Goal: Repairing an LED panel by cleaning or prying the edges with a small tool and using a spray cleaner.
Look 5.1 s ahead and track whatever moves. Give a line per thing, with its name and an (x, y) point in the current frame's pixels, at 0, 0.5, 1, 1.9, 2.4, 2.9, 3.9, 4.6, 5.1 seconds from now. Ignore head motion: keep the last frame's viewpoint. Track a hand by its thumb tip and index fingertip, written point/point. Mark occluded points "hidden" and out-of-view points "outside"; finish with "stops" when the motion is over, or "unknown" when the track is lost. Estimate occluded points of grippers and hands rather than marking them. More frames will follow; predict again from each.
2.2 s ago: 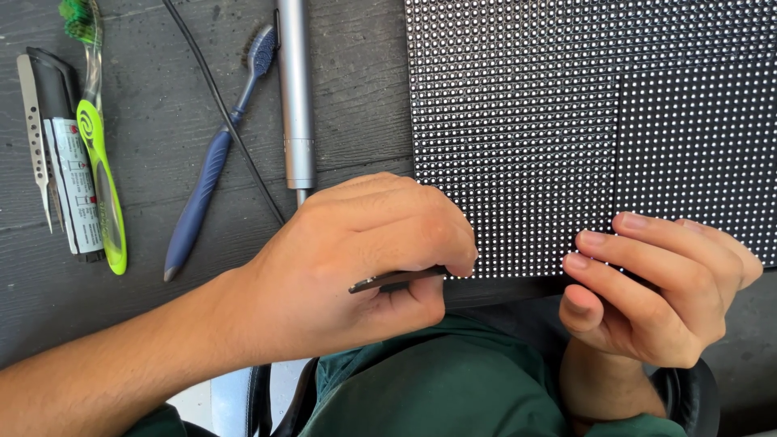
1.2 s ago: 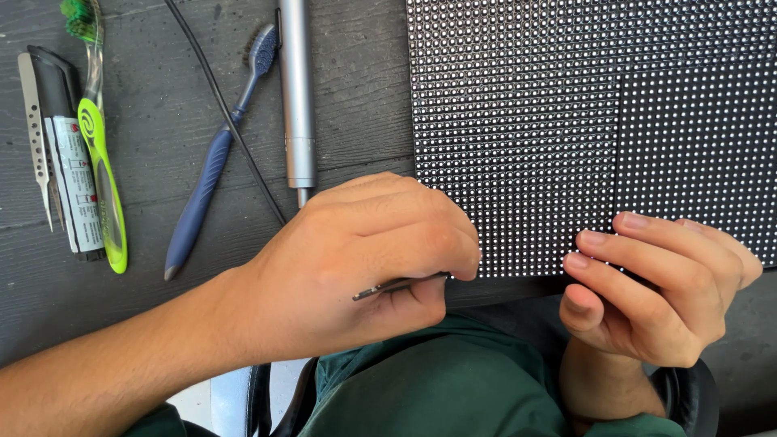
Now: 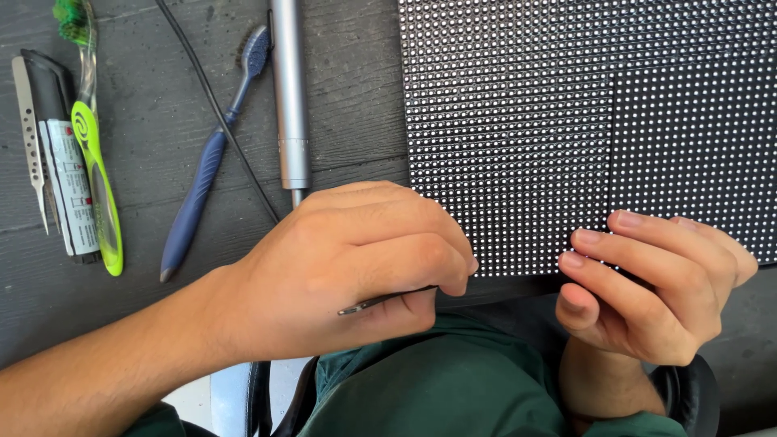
black curved tweezers: (391, 296) (394, 294) (375, 310) (370, 318) (368, 319) (366, 321) (363, 327) (366, 326) (373, 323)
left hand: (437, 264)/(453, 289) (449, 278)/(432, 287) (462, 274)/(444, 281) (466, 280)/(449, 286) (462, 284)/(449, 289) (464, 284)/(451, 290) (465, 273)/(445, 289) (462, 288)/(444, 292) (461, 287)/(448, 291)

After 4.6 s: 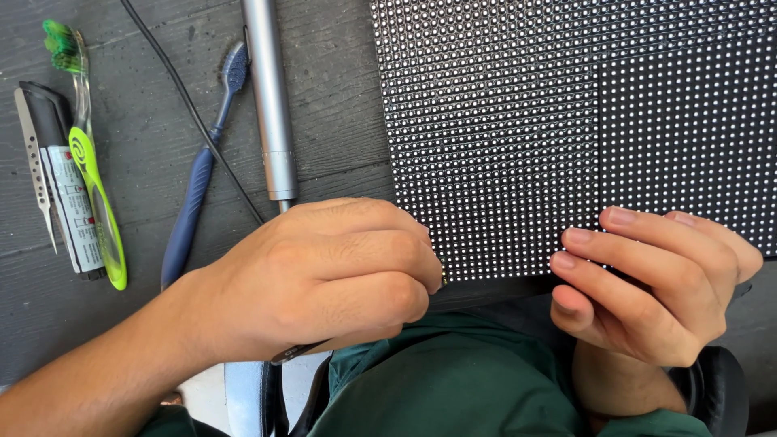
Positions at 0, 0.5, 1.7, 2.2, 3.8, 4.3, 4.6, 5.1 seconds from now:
black curved tweezers: (321, 342) (328, 339) (340, 325) (345, 322) (342, 324) stops
left hand: (413, 302)/(407, 303) (413, 301)/(411, 302) (404, 301)/(408, 303) (401, 306)/(411, 305) (404, 305)/(405, 306) (405, 299)/(406, 304) (398, 309)/(406, 306) (404, 299)/(405, 303)

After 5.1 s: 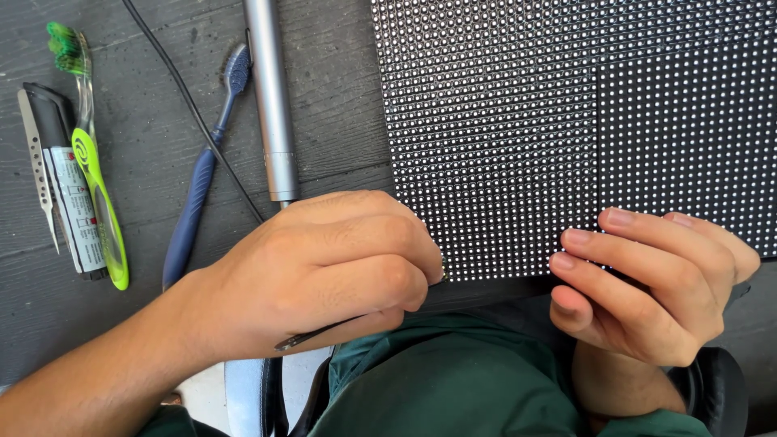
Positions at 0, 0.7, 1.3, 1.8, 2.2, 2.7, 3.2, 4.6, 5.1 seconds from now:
black curved tweezers: (342, 323) (348, 321) (348, 322) (349, 320) (347, 322) (350, 312) (355, 328) (415, 64) (430, 81)
green toothbrush: (87, 158) (87, 158) (87, 158) (87, 158) (87, 158) (87, 158) (87, 158) (87, 158) outside
left hand: (406, 296)/(406, 300) (401, 307)/(408, 304) (399, 309)/(409, 309) (399, 306)/(409, 308) (403, 304)/(411, 306) (399, 306)/(409, 301) (422, 345)/(444, 328) (372, 204)/(350, 207) outside
right hand: (569, 297)/(560, 256) (567, 297)/(559, 255) (566, 295)/(559, 256) (567, 297)/(558, 255) (567, 297)/(558, 255) (568, 299)/(560, 257) (570, 325)/(566, 269) unknown

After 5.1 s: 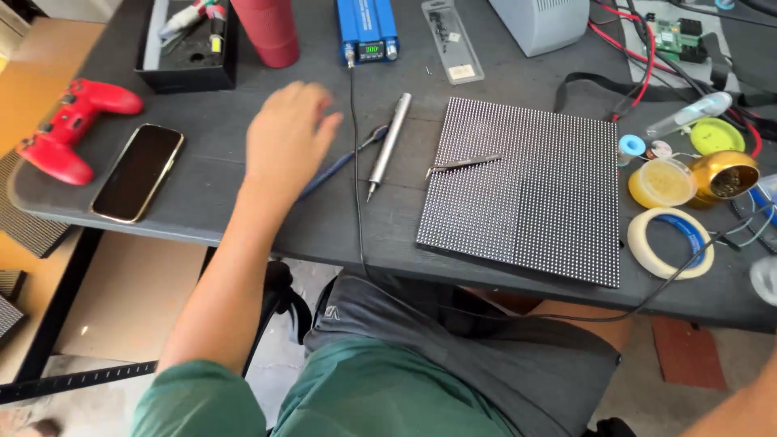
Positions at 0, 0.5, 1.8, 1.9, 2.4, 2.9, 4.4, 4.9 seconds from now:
green toothbrush: (294, 133) (291, 121) (408, 202) (411, 198) (413, 189) (412, 181) (416, 179) (411, 185)
clear spray bottle: (758, 335) (745, 405) (474, 282) (468, 280) (452, 274) (440, 265) (433, 269) (443, 272)
left hand: (334, 120)/(322, 113) (287, 141)/(279, 143) (403, 164)/(396, 172) (408, 159)/(386, 168) (405, 152)/(391, 156) (403, 140)/(378, 155) (403, 136)/(379, 152) (397, 143)/(377, 157)

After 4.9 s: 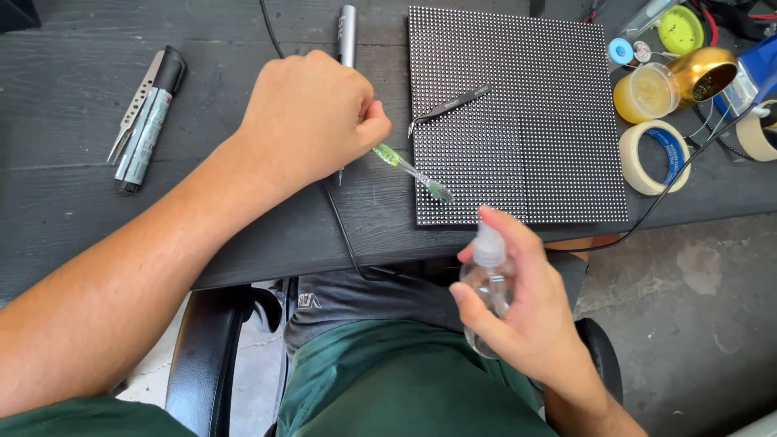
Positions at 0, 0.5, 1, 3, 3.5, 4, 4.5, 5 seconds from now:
black curved tweezers: (448, 106) (448, 106) (448, 106) (448, 106) (448, 106) (457, 120) (432, 128) (405, 202)
green toothbrush: (378, 148) (381, 160) (380, 155) (169, 4) (230, 89) (264, 93) stops
clear spray bottle: (488, 289) (538, 272) (537, 271) hidden hidden (775, 178) hidden hidden
left hand: (367, 105)/(339, 130) (377, 120)/(350, 137) (378, 119)/(353, 133) outside/(134, 50) (239, 70)/(184, 104) (438, 134)/(437, 116) (463, 151)/(453, 131) (434, 167)/(426, 170)
right hand: (460, 287)/(486, 215) (508, 267)/(544, 200) (506, 266)/(541, 198) unknown

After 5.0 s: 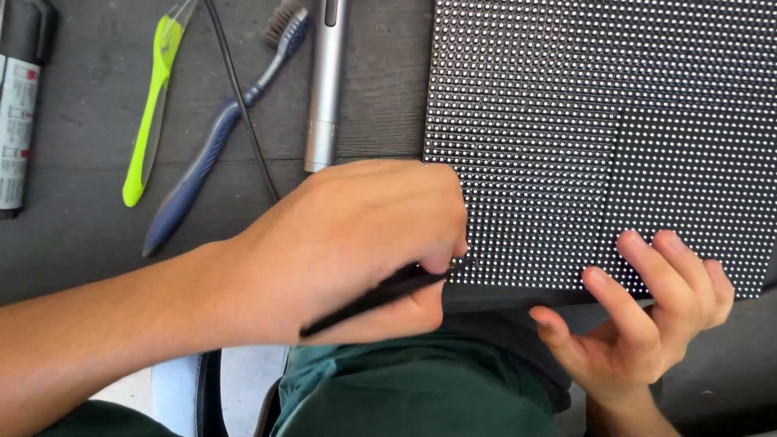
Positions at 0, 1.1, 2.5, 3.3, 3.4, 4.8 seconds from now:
black curved tweezers: (388, 291) (359, 324) (360, 321) (354, 321) (352, 319) (409, 265)
left hand: (442, 264)/(423, 274) (397, 259)/(401, 267) (395, 272)/(394, 266) (392, 249)/(392, 267) (394, 250)/(390, 267) (438, 249)/(460, 255)
right hand: (544, 316)/(594, 279) (528, 316)/(581, 277) (527, 316)/(579, 275) (527, 317)/(580, 276) (527, 317)/(579, 275) (538, 315)/(591, 271)

